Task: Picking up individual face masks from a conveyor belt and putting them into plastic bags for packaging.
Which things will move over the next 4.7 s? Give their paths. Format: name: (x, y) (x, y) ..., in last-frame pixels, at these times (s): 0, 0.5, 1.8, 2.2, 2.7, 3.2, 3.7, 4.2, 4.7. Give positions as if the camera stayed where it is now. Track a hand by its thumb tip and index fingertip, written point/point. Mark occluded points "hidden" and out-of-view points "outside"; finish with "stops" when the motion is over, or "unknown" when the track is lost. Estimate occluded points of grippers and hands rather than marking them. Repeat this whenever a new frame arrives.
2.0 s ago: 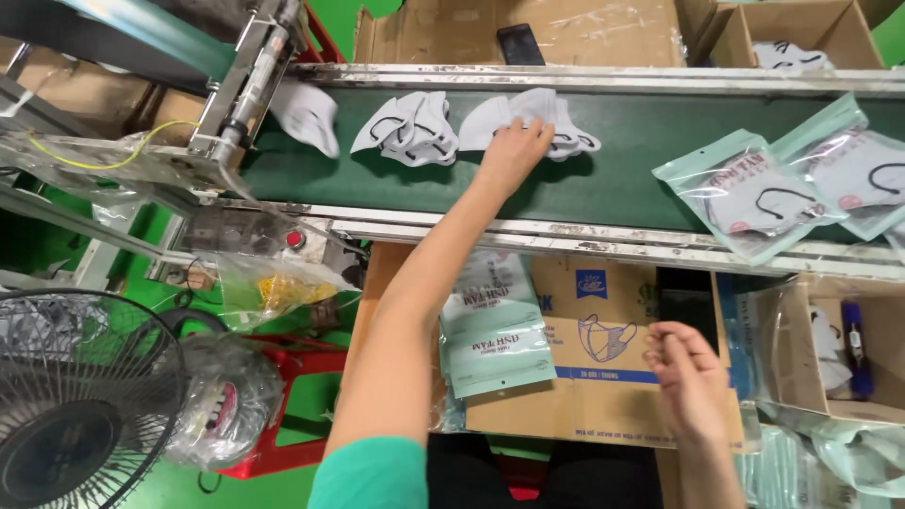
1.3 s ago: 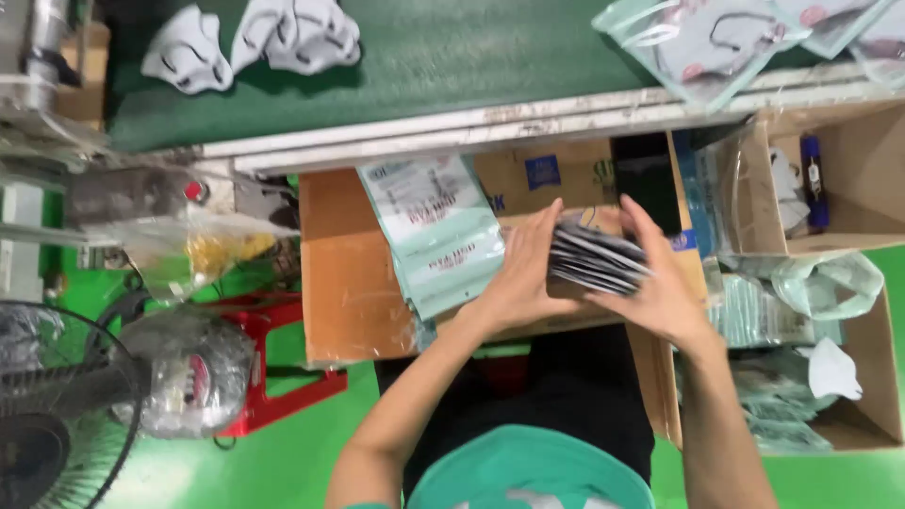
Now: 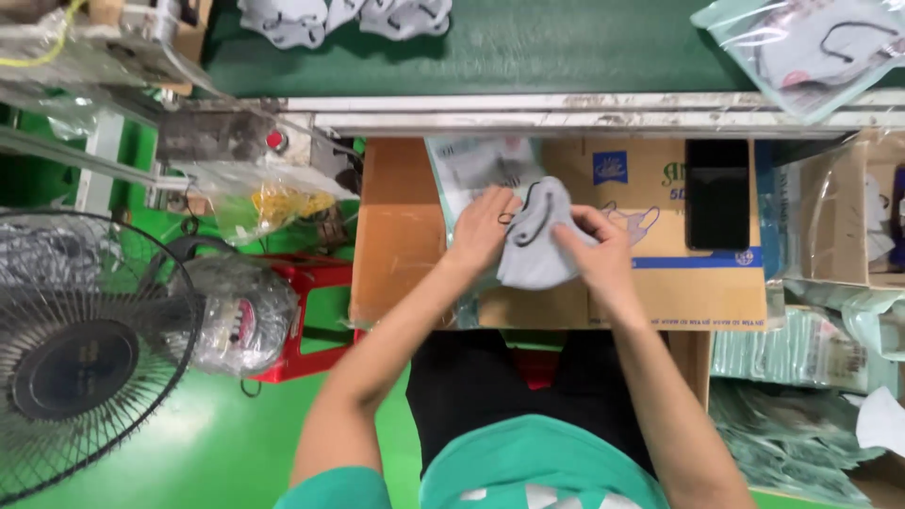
stack of grey face masks: (540, 238) (571, 246) (606, 268) (623, 308) (601, 306) hidden hidden hidden hidden
stack of grey face masks: (396, 14) (396, 14) (396, 14) (396, 14) (396, 14) outside (727, 200) (651, 251) (657, 232)
mint-green plastic zip bag: (484, 191) (534, 189) (660, 235) (665, 269) (629, 270) hidden hidden hidden hidden
mint-green plastic zip bag: hidden hidden (506, 186) (506, 186) (506, 186) (506, 186) (506, 186) (506, 186) (483, 194)
left hand: (514, 223)/(513, 214) (564, 254)/(559, 250) (574, 243)/(581, 230) (580, 248)/(578, 243) (601, 262)/(602, 254) (537, 46)/outside (664, 251)/(701, 243) (630, 304)/(614, 207) (511, 230)/(510, 220)
right hand: (563, 227)/(559, 216) (583, 236)/(599, 219) (681, 259)/(710, 229) (709, 252)/(714, 260) (630, 271)/(630, 265) (884, 223)/(881, 192) (666, 249)/(697, 176) (611, 294)/(692, 213) (679, 243)/(669, 253)

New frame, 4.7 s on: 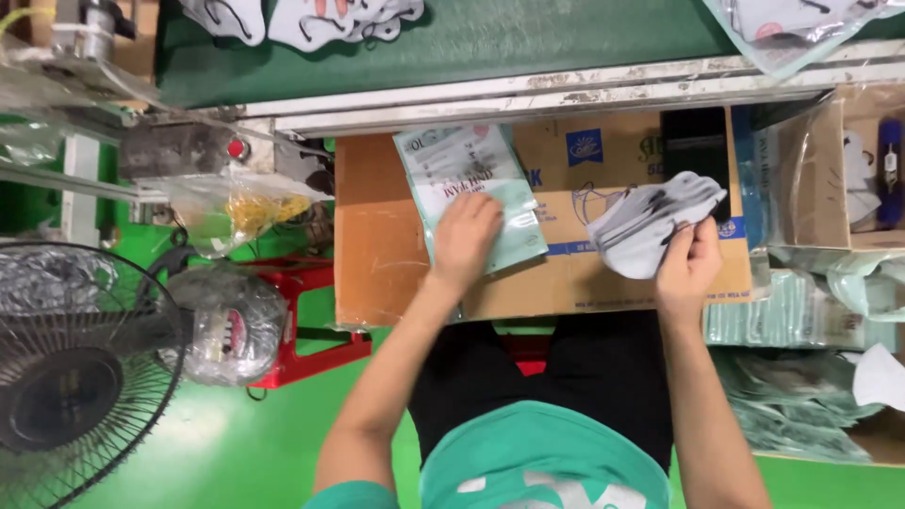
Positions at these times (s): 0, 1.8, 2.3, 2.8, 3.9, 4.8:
stack of grey face masks: (656, 222) (583, 183) (622, 292) (598, 303) hidden hidden
stack of grey face masks: hidden hidden outside outside outside (691, 230)
mint-green plastic zip bag: (471, 195) (596, 181) (645, 299) (607, 284) hidden hidden
left hand: (506, 221)/(504, 212) (562, 244)/(560, 223) (534, 254)/(550, 240) (490, 241)/(494, 233) (471, 77)/(453, 12) (638, 243)/(665, 179)
right hand: (680, 226)/(670, 236) (645, 231)/(649, 206) (609, 298)/(619, 288) (679, 265)/(680, 261) outside/(901, 176) (666, 230)/(691, 198)

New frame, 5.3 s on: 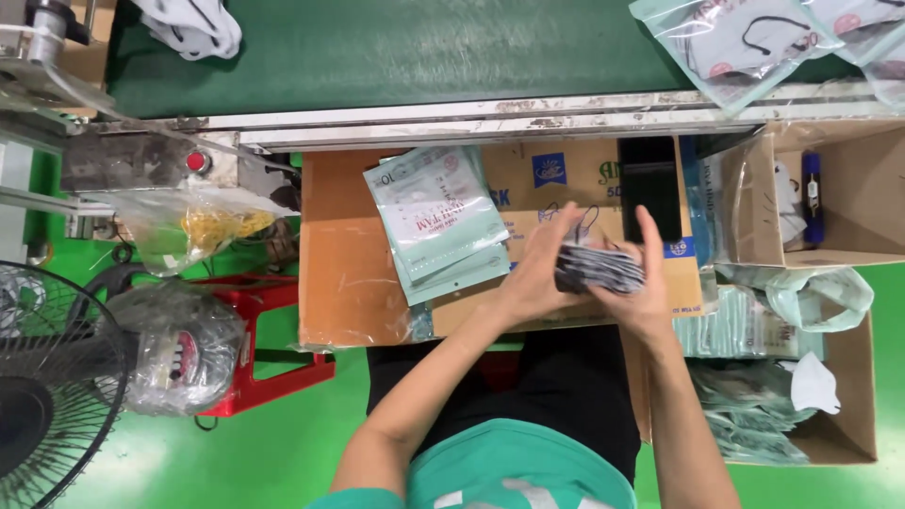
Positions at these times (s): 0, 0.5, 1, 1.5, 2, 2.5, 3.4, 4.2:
stack of grey face masks: (600, 267) (598, 255) (485, 245) (511, 241) (510, 224) (527, 238) (571, 297) hidden
stack of grey face masks: (191, 25) (191, 25) (191, 25) (191, 25) (191, 25) (191, 25) (191, 25) outside
mint-green plastic zip bag: (436, 216) (436, 216) (424, 186) (468, 203) (457, 163) (537, 236) (574, 281) hidden
left hand: (598, 308)/(588, 211) (552, 276)/(536, 213) (457, 234)/(462, 222) (502, 248)/(495, 245) (505, 232)/(494, 215) (571, 314)/(573, 303) (532, 254)/(530, 250) (357, 22)/outside
right hand: (583, 290)/(645, 211) (624, 252)/(633, 224) (520, 222)/(520, 215) (531, 236)/(541, 221) (559, 246)/(561, 232) (589, 247)/(586, 229) (641, 235)/(639, 238) unknown

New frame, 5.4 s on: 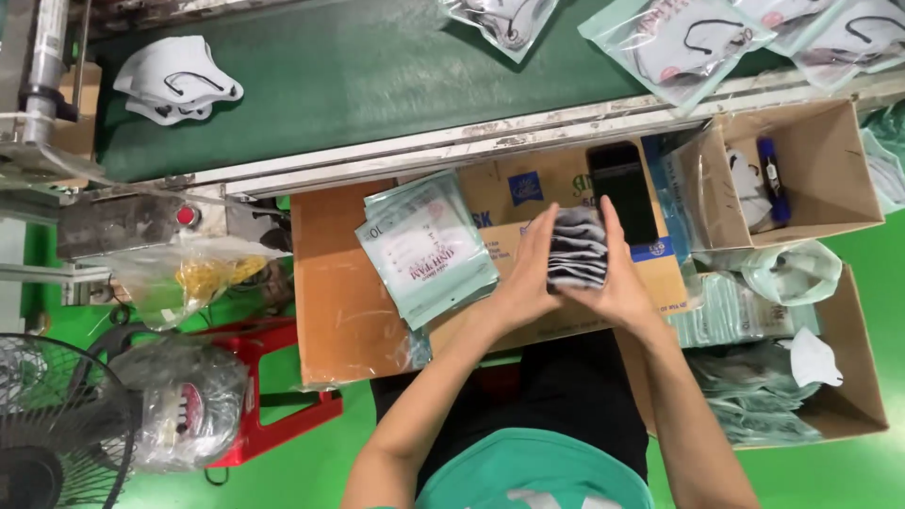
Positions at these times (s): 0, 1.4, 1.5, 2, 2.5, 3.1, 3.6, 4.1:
stack of grey face masks: (578, 249) (452, 295) (463, 296) (472, 259) (489, 205) (521, 272) (528, 299) (512, 306)
mint-green plastic zip bag: (427, 252) (406, 245) (412, 242) (442, 211) (499, 206) (517, 262) (540, 283) (520, 291)
left hand: (574, 295)/(552, 206) (435, 279)/(438, 264) (435, 276)/(438, 262) (457, 269)/(442, 252) (538, 301)/(532, 281) (468, 258)/(469, 244) (495, 273)/(494, 268) (504, 282)/(503, 275)
right hand: (563, 289)/(620, 199) (487, 268)/(489, 247) (491, 273)/(490, 263) (512, 249)/(516, 236) (540, 255)/(539, 251) (590, 251)/(603, 224) (594, 254)/(592, 252) (550, 283)/(543, 264)

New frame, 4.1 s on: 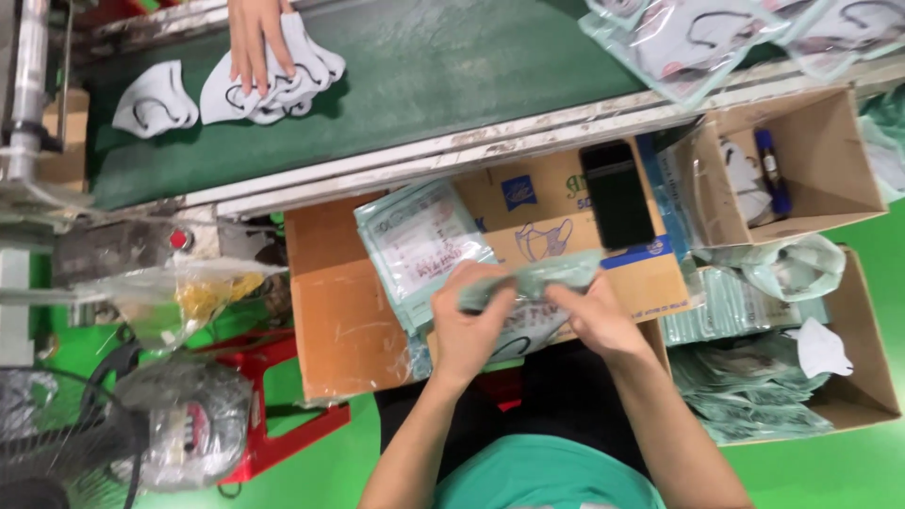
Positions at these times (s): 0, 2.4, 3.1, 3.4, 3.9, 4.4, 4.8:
stack of grey face masks: hidden (211, 58) (211, 58) (211, 58) (211, 58) (211, 58) (296, 24)
mint-green plastic zip bag: (421, 252) (421, 252) (421, 252) (421, 252) (436, 212) (412, 227) (412, 227)
stack of empty mint-green bags: (421, 254) (421, 254) (421, 254) (421, 254) (431, 211) (403, 230) (403, 230)
pile of bagged face masks: (742, 31) outside outside hidden hidden hidden hidden
right hand: (557, 287)/(548, 268) (793, 59)/(781, 11) unknown

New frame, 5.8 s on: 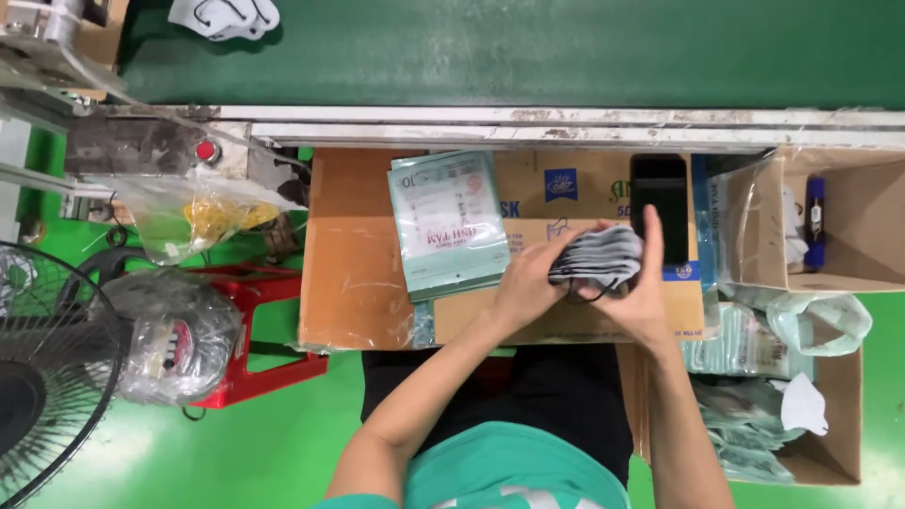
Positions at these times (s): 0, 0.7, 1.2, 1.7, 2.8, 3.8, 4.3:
stack of grey face masks: (598, 257) (601, 246) (505, 251) (533, 245) (544, 273) (554, 284) hidden
mint-green plastic zip bag: (448, 222) (448, 222) (446, 194) (477, 186) (536, 267) (553, 274) hidden
left hand: (583, 292)/(578, 221) (555, 268)/(543, 213) (480, 246)/(480, 235) (520, 258)/(512, 252) (532, 278)/(525, 236) (535, 267)/(532, 263) (431, 49)/outside
right hand: (579, 291)/(653, 207) (616, 252)/(613, 235) (539, 241)/(543, 223) (543, 236)/(554, 223) (563, 285)/(570, 262) (591, 260)/(593, 260) (806, 227)/(806, 207)

